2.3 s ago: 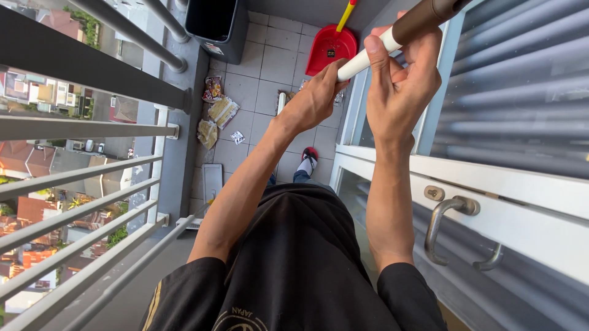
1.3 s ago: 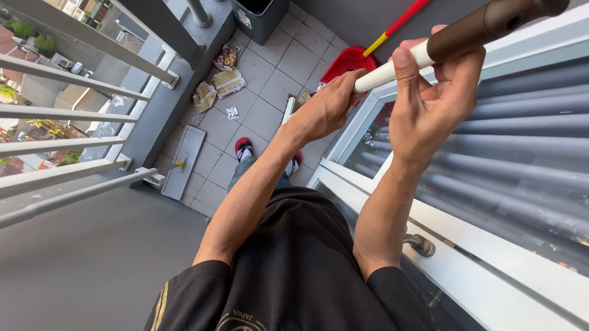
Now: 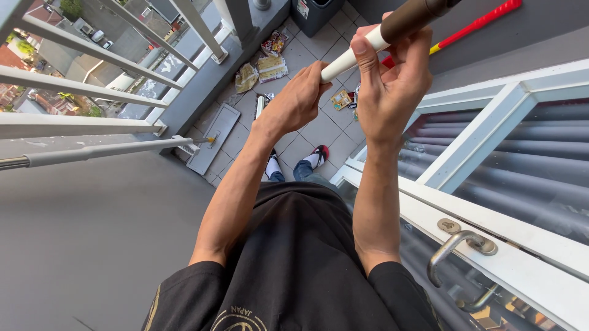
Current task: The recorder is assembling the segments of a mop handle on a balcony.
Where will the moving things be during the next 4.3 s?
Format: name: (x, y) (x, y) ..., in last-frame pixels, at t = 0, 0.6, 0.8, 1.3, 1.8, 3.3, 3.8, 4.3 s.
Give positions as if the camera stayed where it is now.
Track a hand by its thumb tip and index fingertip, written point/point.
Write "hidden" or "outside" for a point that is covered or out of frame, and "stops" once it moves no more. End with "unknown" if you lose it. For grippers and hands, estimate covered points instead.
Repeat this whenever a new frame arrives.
white broom with brown grip: (333, 70) (309, 67) (321, 65) (362, 48) (392, 45) (378, 70) (335, 80) (334, 75)
small white printed wrapper: (268, 97) hidden hidden hidden (368, 89) stops
left hand: (329, 86)/(327, 76) (311, 82)/(308, 72) (320, 81)/(317, 68) (356, 66)/(352, 56) (385, 60)/(379, 50) (373, 82)/(370, 67) (334, 93)/(330, 75) (328, 91)/(328, 70)
right hand: (357, 41)/(387, 20) (323, 42)/(351, 20) (341, 36)/(370, 14) (386, 10)/outside (427, 5)/outside (411, 40)/(440, 11) (365, 58)/(382, 41) (372, 50)/(376, 37)

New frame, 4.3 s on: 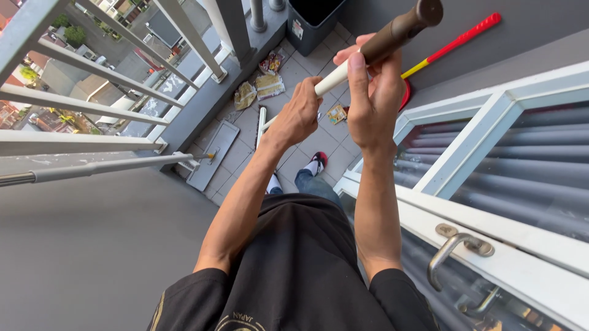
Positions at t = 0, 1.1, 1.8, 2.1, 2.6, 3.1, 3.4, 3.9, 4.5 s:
white broom with brown grip: (325, 85) (391, 59) (415, 47) (419, 47) (422, 47) (423, 47) (423, 45) (407, 37) (404, 34)
left hand: (320, 103)/(320, 83) (366, 90)/(376, 59) (388, 82)/(397, 48) (395, 74)/(399, 50) (398, 75)/(403, 52) (403, 74)/(406, 54) (404, 68)/(408, 52) (385, 63)/(393, 43) (375, 65)/(390, 40)
right hand: (357, 60)/(360, 48) (434, 18)/(450, 4) (460, 3)/outside (468, 1)/outside outside outside outside outside outside

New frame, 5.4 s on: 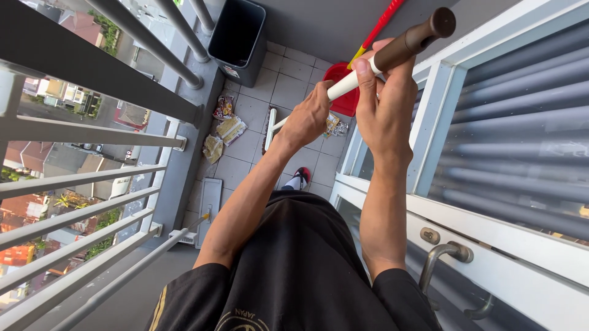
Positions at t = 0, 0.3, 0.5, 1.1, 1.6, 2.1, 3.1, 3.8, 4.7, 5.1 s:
white broom with brown grip: (337, 90) (348, 90) (354, 90) (361, 90) (350, 88) (332, 79) (306, 59) (333, 58) (372, 70) (379, 72)
left hand: (327, 106)/(329, 84) (337, 105)/(339, 84) (342, 105)/(345, 83) (351, 107)/(354, 82) (338, 114)/(346, 82) (327, 100)/(331, 77) (296, 89)/(305, 59) (321, 85)/(326, 60) (354, 94)/(361, 71) (356, 99)/(365, 75)
right hand: (361, 61)/(375, 47) (373, 60)/(386, 50) (381, 61)/(394, 49) (388, 58)/(404, 46) (365, 54)/(383, 38) (342, 44)/(361, 31) (318, 20)/(337, 7) (353, 16)/(365, 6) (403, 36)/(422, 21) (414, 39)/(426, 28)

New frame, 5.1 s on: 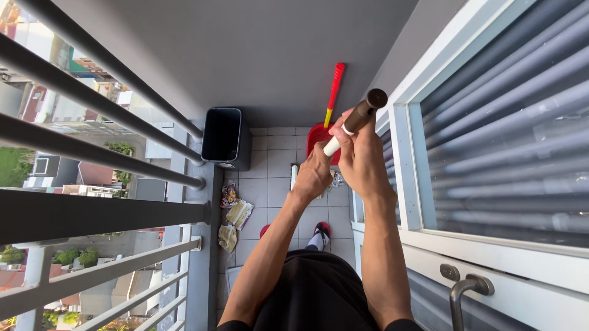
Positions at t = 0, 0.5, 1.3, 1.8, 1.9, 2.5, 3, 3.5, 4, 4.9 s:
white broom with brown grip: (330, 147) (335, 147) (300, 149) (277, 150) (276, 150) (289, 149) (310, 147) (327, 147) (333, 143) (327, 149)
left hand: (327, 167)/(326, 146) (331, 166)/(330, 144) (303, 166)/(300, 147) (282, 165)/(281, 148) (281, 167)/(280, 148) (290, 170)/(290, 146) (311, 165)/(310, 144) (325, 162)/(322, 142) (331, 161)/(329, 140) (329, 165)/(325, 145)
right hand: (336, 127)/(343, 117) (337, 128)/(346, 117) (294, 130)/(305, 116) (269, 129)/(276, 119) (269, 131)/(275, 120) (283, 128)/(290, 119) (310, 127)/(318, 116) (331, 127)/(339, 115) (335, 124)/(343, 111) (321, 132)/(329, 118)

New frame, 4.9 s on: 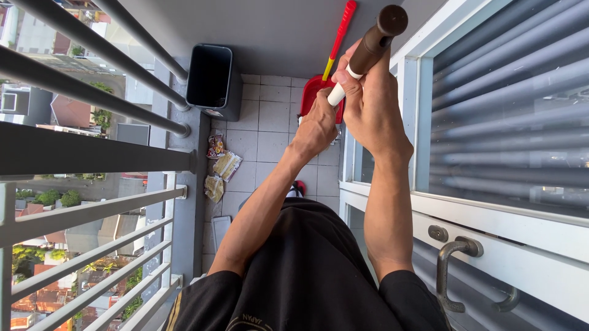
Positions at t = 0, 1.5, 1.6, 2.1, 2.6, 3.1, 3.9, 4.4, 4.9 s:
white broom with brown grip: (336, 96) (286, 92) (288, 93) (300, 93) (315, 94) (314, 95) (301, 105) (294, 117) (312, 128)
left hand: (333, 118)/(331, 93) (285, 122)/(285, 92) (286, 120)/(287, 91) (302, 115)/(301, 93) (315, 117)/(314, 92) (319, 117)/(314, 90) (315, 115)/(306, 103) (308, 127)/(304, 112) (328, 139)/(326, 115)
right hand: (337, 69)/(349, 52) (287, 61)/(298, 50) (287, 62)/(298, 49) (299, 61)/(312, 49) (313, 64)/(325, 49) (308, 65)/(319, 53) (292, 77)/(299, 70) (280, 98)/(299, 70) (328, 139)/(331, 120)

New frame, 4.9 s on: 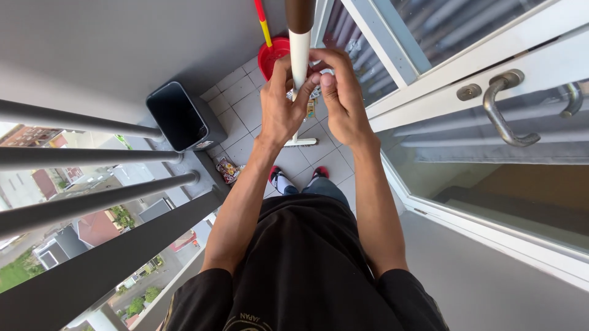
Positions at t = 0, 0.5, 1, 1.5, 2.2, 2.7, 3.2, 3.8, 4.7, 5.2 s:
white broom with brown grip: (299, 78) (331, 82) (346, 90) (350, 80) (340, 42) (326, 11) (329, 14) (341, 28) (353, 95) (349, 68)
pile of colorful snack wrappers: (312, 103) hidden hidden hidden (335, 49) (309, 36) hidden hidden (314, 55) hidden
left hand: (319, 78)/(302, 58) (357, 77)/(335, 57) (373, 75)/(355, 63) (381, 37)/(378, 29) outside outside outside (373, 4)/outside (375, 60)/(373, 40) (378, 18)/(378, 6)
right hand: (321, 76)/(311, 58) (328, 117)/(334, 76) (335, 117)/(331, 91) (343, 104)/(341, 78) (330, 63)/(333, 57) (312, 51)/(326, 19) (306, 41)/(317, 26) (320, 65)/(332, 41) (340, 105)/(344, 99) (336, 85)/(343, 77)

